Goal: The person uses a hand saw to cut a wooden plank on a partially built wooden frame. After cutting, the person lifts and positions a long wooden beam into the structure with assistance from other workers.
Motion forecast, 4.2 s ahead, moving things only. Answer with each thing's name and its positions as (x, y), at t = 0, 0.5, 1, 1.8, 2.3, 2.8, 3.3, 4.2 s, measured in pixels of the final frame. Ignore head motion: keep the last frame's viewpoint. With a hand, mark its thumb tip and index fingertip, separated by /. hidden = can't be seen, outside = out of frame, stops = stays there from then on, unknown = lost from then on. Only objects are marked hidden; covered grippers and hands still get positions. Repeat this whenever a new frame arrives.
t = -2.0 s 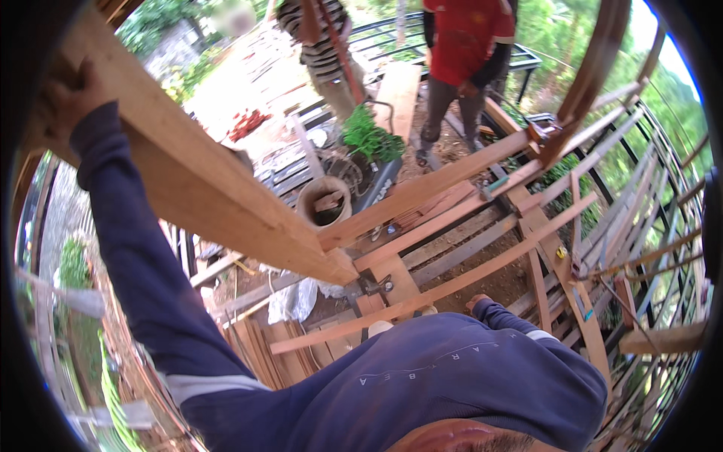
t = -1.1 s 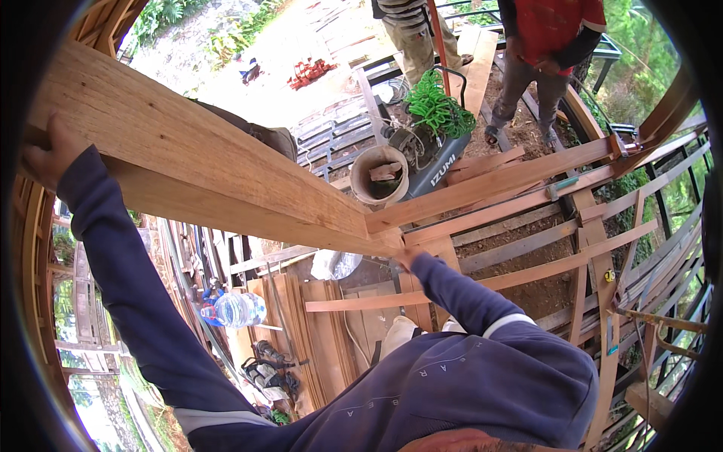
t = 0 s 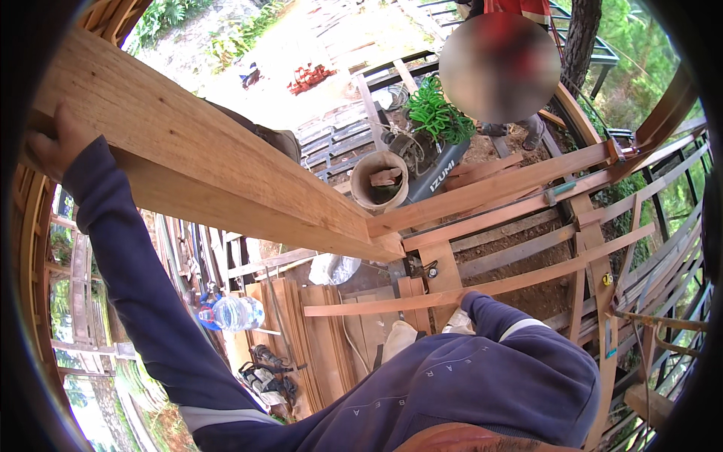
long narrow wooden beam: (499, 286) (499, 286) (499, 286) (499, 286) (465, 293) (481, 298) (484, 324) (557, 261)
right hand: (453, 301)/(457, 298) (479, 306)/(482, 304) (462, 317)/(463, 314) (447, 317)/(461, 328) (435, 295)/(442, 311) (435, 305)/(440, 314) (445, 320)/(444, 322) (504, 297)/(517, 277)

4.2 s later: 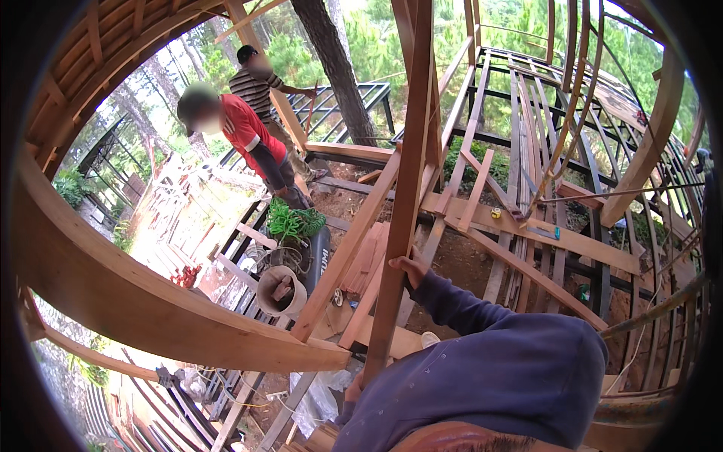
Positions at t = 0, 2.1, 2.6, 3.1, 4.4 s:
long narrow wooden beam: (403, 215) (264, 266) (190, 208) (101, 124) (109, 140)
left hand: (378, 383)/(367, 368) (219, 218)/(199, 215) (225, 224)/(206, 223) (219, 228)/(200, 227) (220, 226)/(194, 226)

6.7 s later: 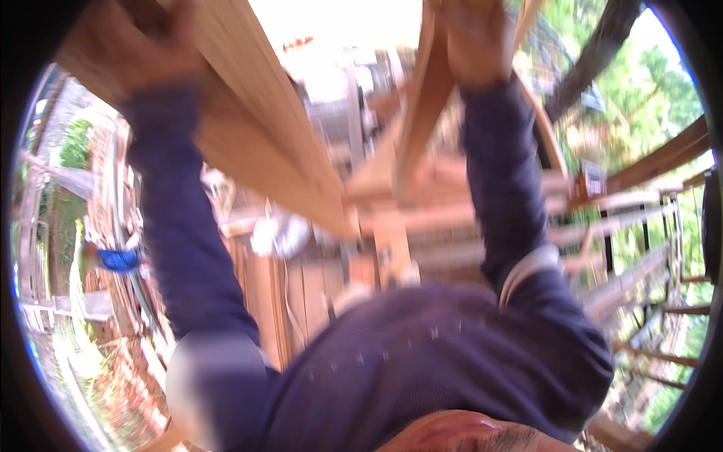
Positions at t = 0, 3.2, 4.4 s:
long narrow wooden beam: (433, 62) (486, 27) hidden
right hand: (433, 29)/outside (462, 51)/(473, 27) (423, 75)/(476, 12)

